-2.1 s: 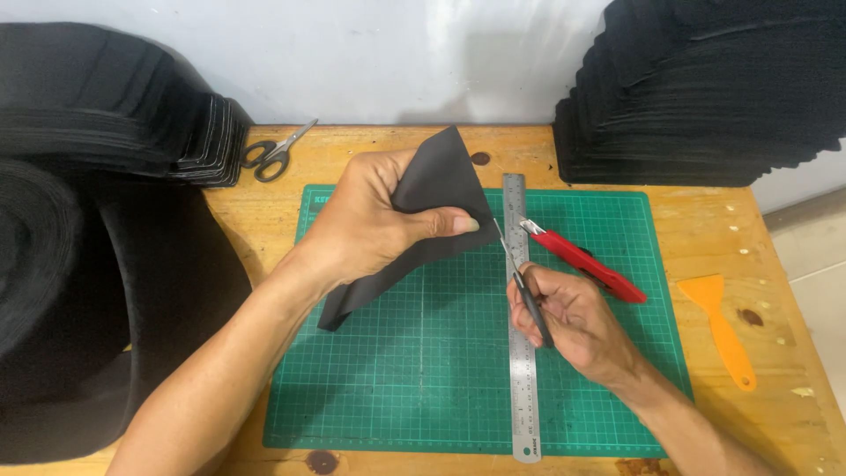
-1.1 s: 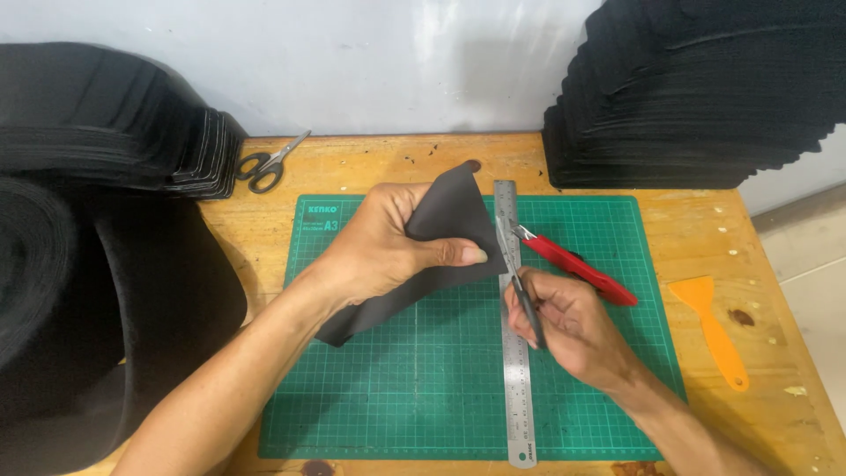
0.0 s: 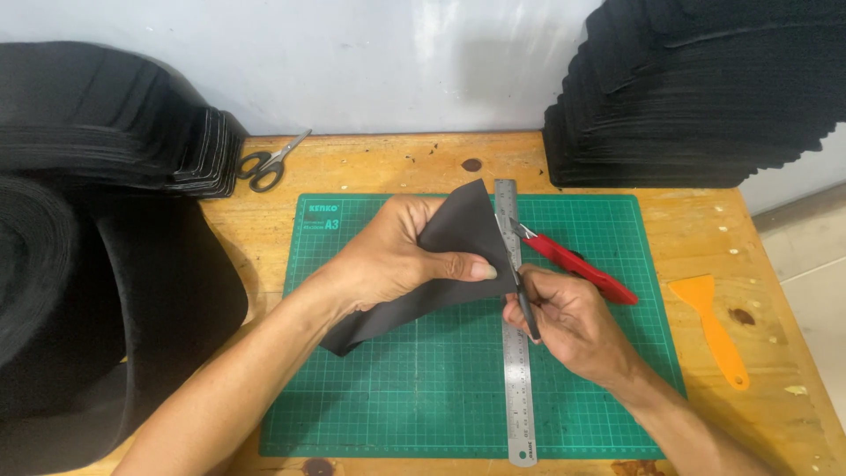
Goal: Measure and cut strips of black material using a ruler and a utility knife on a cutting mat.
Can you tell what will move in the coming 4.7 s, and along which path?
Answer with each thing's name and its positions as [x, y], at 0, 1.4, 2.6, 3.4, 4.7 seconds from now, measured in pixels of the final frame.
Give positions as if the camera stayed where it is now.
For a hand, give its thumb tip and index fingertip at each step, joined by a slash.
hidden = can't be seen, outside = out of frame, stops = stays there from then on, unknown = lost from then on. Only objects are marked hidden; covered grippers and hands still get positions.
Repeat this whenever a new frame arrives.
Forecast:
black material strip: [430, 288] [434, 240] [428, 261] [411, 241] [362, 231]
black-handled scissors: [520, 284] [614, 229] stops
steel ruler: [514, 320] [514, 320] [514, 320] [514, 320] [554, 306]
red utility knife: [576, 266] [576, 266] [601, 261] [606, 266] [606, 266]
left hand: [488, 271]/[485, 252] [377, 222]/[387, 216] [420, 244]/[381, 149] [362, 197]/[364, 183] [316, 183]/[322, 160]
right hand: [507, 307]/[519, 325] [604, 251]/[632, 230] [592, 276]/[618, 257] [503, 338]/[520, 282] [558, 333]/[568, 280]

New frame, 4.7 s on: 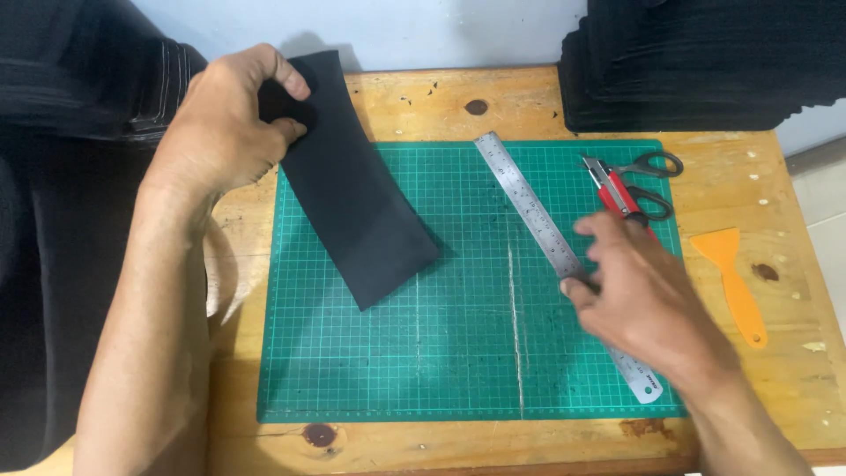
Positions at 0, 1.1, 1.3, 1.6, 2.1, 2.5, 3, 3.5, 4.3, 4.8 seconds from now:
black material strip: [350, 185] [341, 198] [353, 201] [435, 235] [440, 245] [441, 255] [441, 255] [435, 242] [506, 212] [506, 216]
steel ruler: [564, 264] [607, 262] [621, 243] [584, 232] [545, 232] [492, 250] [421, 210] [380, 241] [386, 299] [397, 322]
left hand: [294, 129]/[299, 100] [287, 145]/[299, 118] [302, 148]/[309, 122] [397, 170]/[401, 148] [443, 173]/[438, 180] [476, 199]/[474, 203] [421, 178]/[444, 174] [390, 235]/[405, 227] [432, 317]/[450, 274] [436, 334]/[452, 292]
right hand: [568, 293]/[580, 236] [683, 349]/[677, 339] [687, 344]/[684, 336] [652, 343]/[648, 339] [600, 325]/[585, 315] [529, 337]/[499, 315] [541, 321]/[540, 298] [476, 268]/[498, 234] [543, 241]/[544, 230] [542, 261]/[535, 254]

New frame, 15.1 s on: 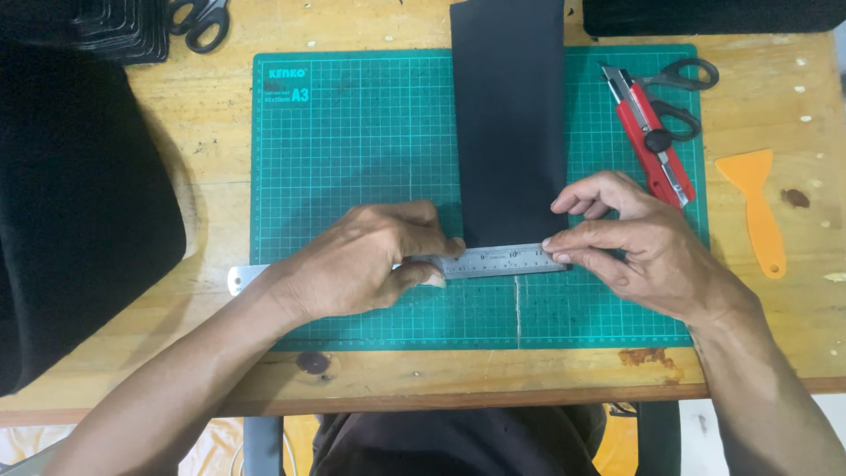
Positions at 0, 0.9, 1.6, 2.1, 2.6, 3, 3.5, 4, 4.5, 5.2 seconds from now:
red utility knife: [650, 136] [650, 136] [650, 136] [650, 136] [650, 136] [650, 136] [650, 136] [653, 141] [687, 210] [784, 381]
left hand: [437, 278]/[465, 251] [439, 279]/[453, 262] [439, 279]/[456, 260] [439, 278]/[455, 263] [439, 278]/[456, 260] [438, 282]/[456, 260] [517, 266]/[554, 270] [519, 272]/[552, 271] stops
right hand: [562, 258]/[545, 243] [562, 256]/[545, 243] [562, 257]/[545, 242] [563, 257]/[546, 242] [562, 258]/[545, 242] [562, 259]/[543, 243] [563, 261]/[546, 248] [647, 167]/[662, 150] [691, 216]/[685, 168] [798, 380]/[779, 317]

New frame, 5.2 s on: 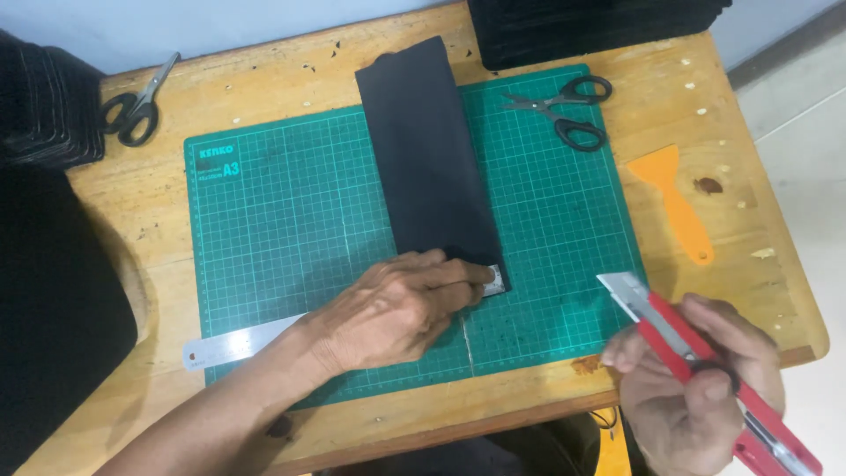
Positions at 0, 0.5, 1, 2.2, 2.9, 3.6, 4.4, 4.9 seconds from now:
red utility knife: [703, 370] [595, 367] [572, 367] [561, 369] [550, 371] [549, 377] [560, 365] [554, 366]
right hand: [700, 371]/[687, 308] [536, 333]/[552, 305] [519, 327]/[530, 307] [510, 330]/[524, 308] [508, 328]/[515, 309] [512, 331]/[512, 316] [508, 323]/[521, 308] [507, 325]/[517, 306]

